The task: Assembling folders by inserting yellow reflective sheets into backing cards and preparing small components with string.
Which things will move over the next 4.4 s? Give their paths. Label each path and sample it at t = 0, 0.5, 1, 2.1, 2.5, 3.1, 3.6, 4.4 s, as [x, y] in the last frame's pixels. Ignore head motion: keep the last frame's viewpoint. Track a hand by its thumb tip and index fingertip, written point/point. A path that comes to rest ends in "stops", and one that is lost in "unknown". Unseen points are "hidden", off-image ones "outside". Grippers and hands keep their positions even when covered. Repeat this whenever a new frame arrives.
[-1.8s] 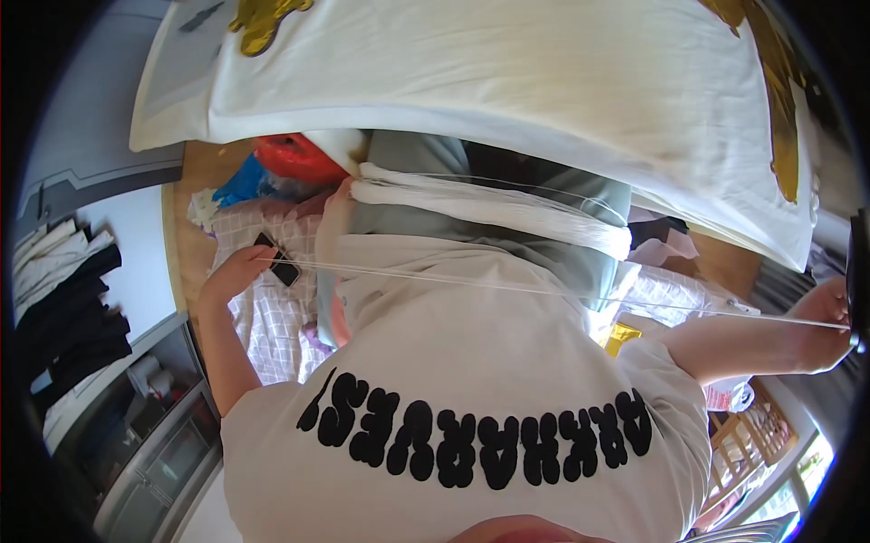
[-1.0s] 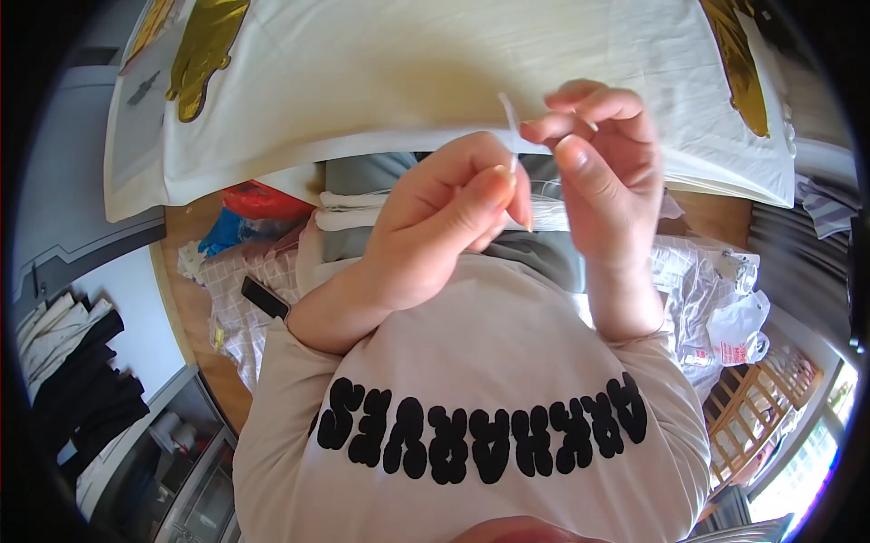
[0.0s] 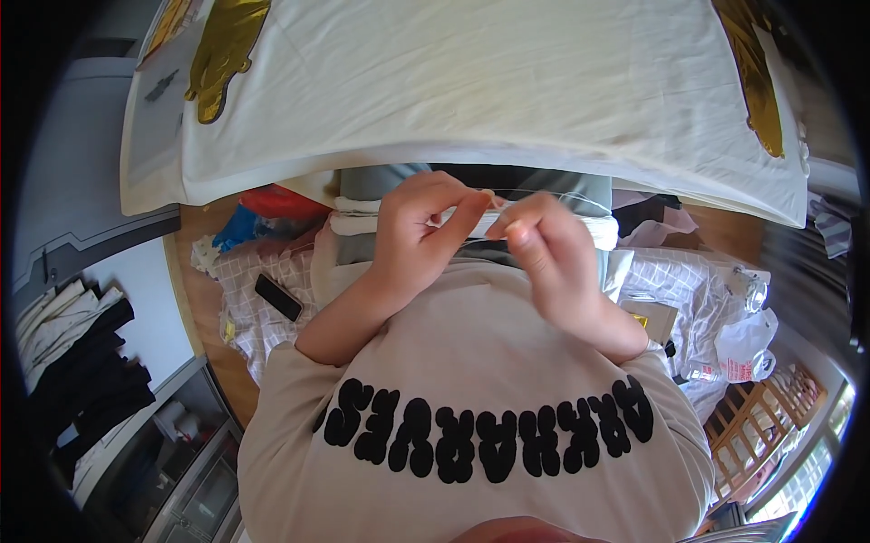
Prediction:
white string: [499, 202] [487, 202] [464, 202] [459, 211] [467, 206] [465, 223] [466, 232] [466, 233]
left hand: [481, 194]/[485, 209] [458, 194]/[462, 225] [457, 204]/[479, 207] [424, 195]/[473, 213] [433, 205]/[467, 219] [449, 220]/[471, 228] [441, 221]/[473, 219] [445, 248]/[454, 236]
right hand: [501, 231]/[495, 232] [504, 217]/[492, 225] [474, 224]/[465, 232] [488, 203]/[483, 221] [479, 206]/[471, 225] [486, 201]/[477, 221] [489, 209]/[478, 229] [519, 219]/[514, 234]

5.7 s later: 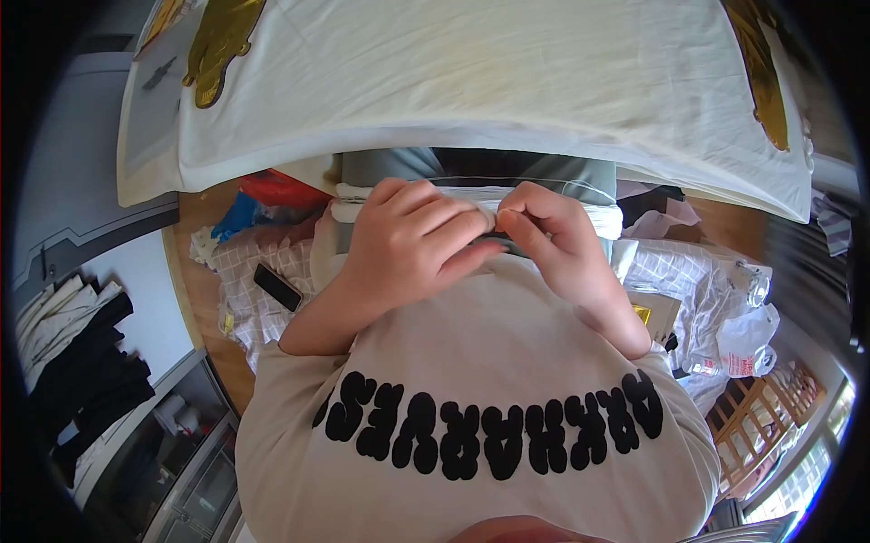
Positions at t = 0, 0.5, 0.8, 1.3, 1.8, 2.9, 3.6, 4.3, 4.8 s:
white string: [488, 217] [483, 228] [485, 228] [489, 238] [487, 263] [511, 226] [506, 206] [496, 201] [495, 196]
left hand: [479, 247]/[478, 220] [486, 250]/[494, 228] [483, 248]/[476, 232] [477, 268]/[485, 242] [479, 283]/[487, 270] [494, 216]/[488, 207] [495, 221]/[487, 187] [494, 207]/[485, 180] [491, 204]/[489, 182]
right hand: [506, 223]/[503, 232] [488, 226]/[478, 212] [492, 218]/[482, 201] [487, 241]/[500, 230] [496, 270]/[503, 265] [529, 206]/[518, 174] [514, 209]/[514, 189] [499, 233]/[516, 208] [503, 222]/[510, 211]

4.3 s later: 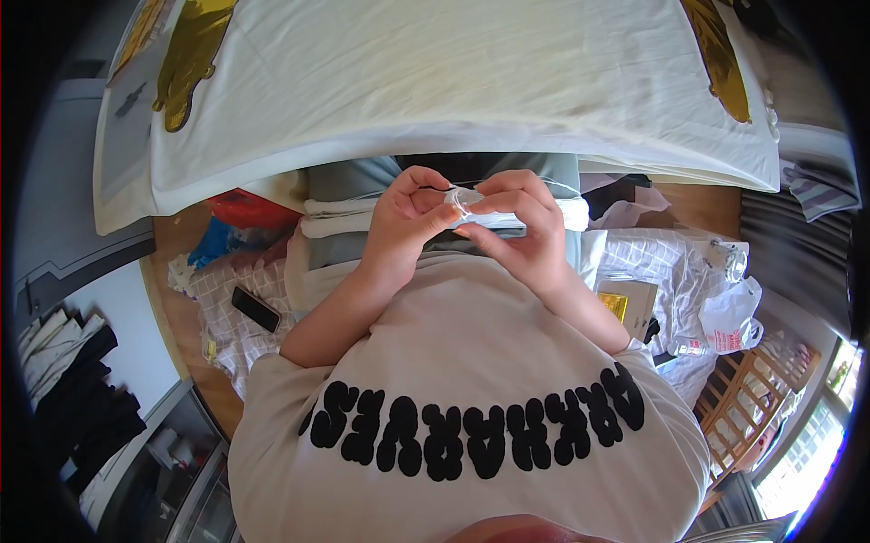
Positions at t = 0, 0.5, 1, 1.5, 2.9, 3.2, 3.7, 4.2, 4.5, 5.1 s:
white string: [457, 202] [455, 198] [460, 201] [461, 196] [769, 145] hidden hidden hidden hidden hidden
white string: hidden hidden hidden hidden hidden hidden [482, 184] [488, 177] [489, 174] [501, 207]
left hand: [455, 208]/[445, 183] [452, 205]/[449, 185] [446, 196]/[451, 183] [454, 198]/[450, 182] [439, 189]/[441, 200] [420, 176]/[422, 165] [419, 183]/[405, 179] [431, 181]/[417, 178] [431, 183]/[423, 185] [435, 243]/[432, 236]
right hand: [463, 233]/[476, 206] [466, 222]/[471, 210] [461, 232]/[472, 168] [471, 216]/[476, 183] [776, 150]/[776, 151] [794, 191]/[795, 180] [616, 201]/[617, 196] [559, 182]/[555, 170] [550, 180]/[549, 172] [556, 159]/[554, 157]

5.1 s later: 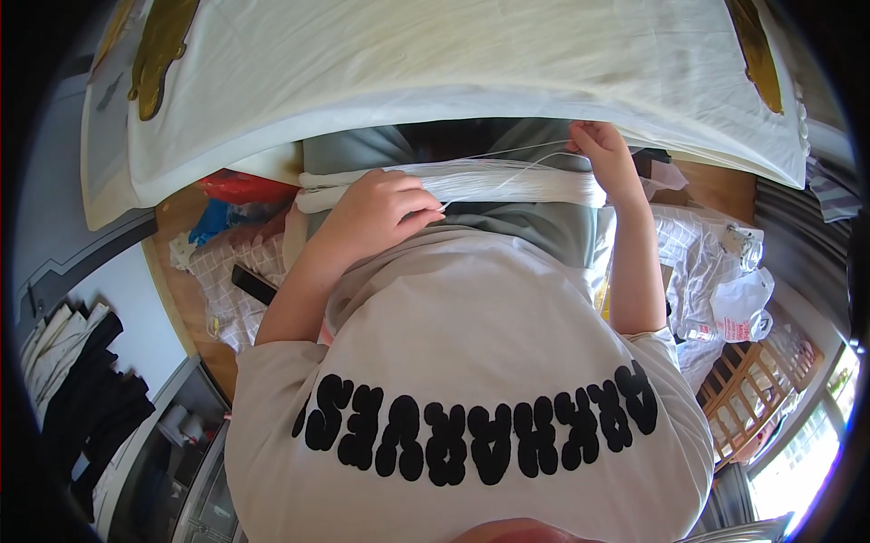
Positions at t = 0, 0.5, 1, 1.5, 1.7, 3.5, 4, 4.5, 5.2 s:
white string: [510, 176] [467, 161] [456, 157] [466, 149] [536, 179] [297, 163] [312, 157] [450, 209] [419, 183]
left hand: [437, 215]/[433, 208] [436, 170]/[428, 155] [449, 162]/[447, 150] [410, 153]/[414, 158] [399, 184]/[437, 154] [104, 311]/[123, 327] [115, 292]/[131, 297] [214, 270]/[217, 289] [432, 211]/[424, 194]
right hand: [571, 127]/[569, 126] [505, 153]/[505, 147] [473, 153]/[471, 152] [522, 158]/[523, 162] [490, 92]/[463, 122] unknown

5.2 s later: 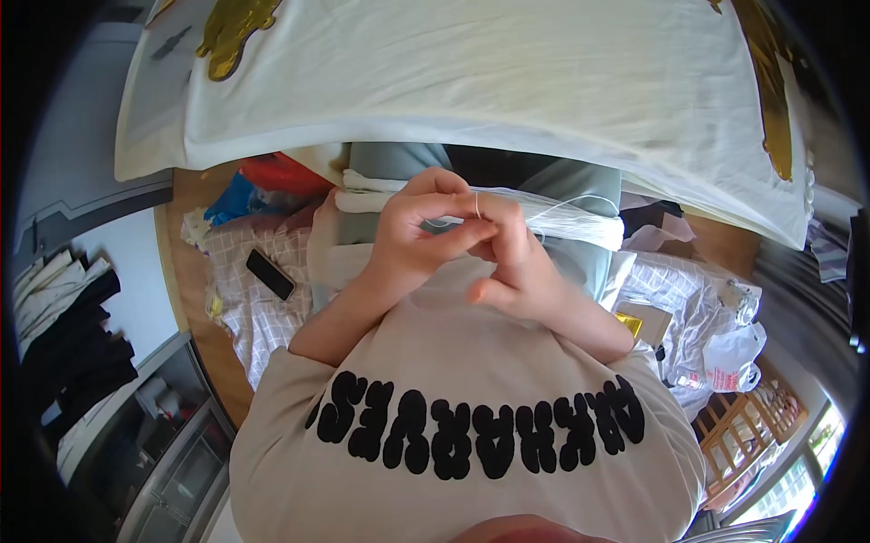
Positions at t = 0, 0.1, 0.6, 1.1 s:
white string: [478, 206] [500, 200] [493, 188] [466, 213]
left hand: [484, 235]/[480, 217] [482, 210]/[484, 209] [471, 177]/[468, 205] [450, 177]/[478, 187]
right hand: [460, 322]/[456, 208] [464, 274]/[476, 200] [519, 179]/[512, 201] [476, 229]/[473, 230]

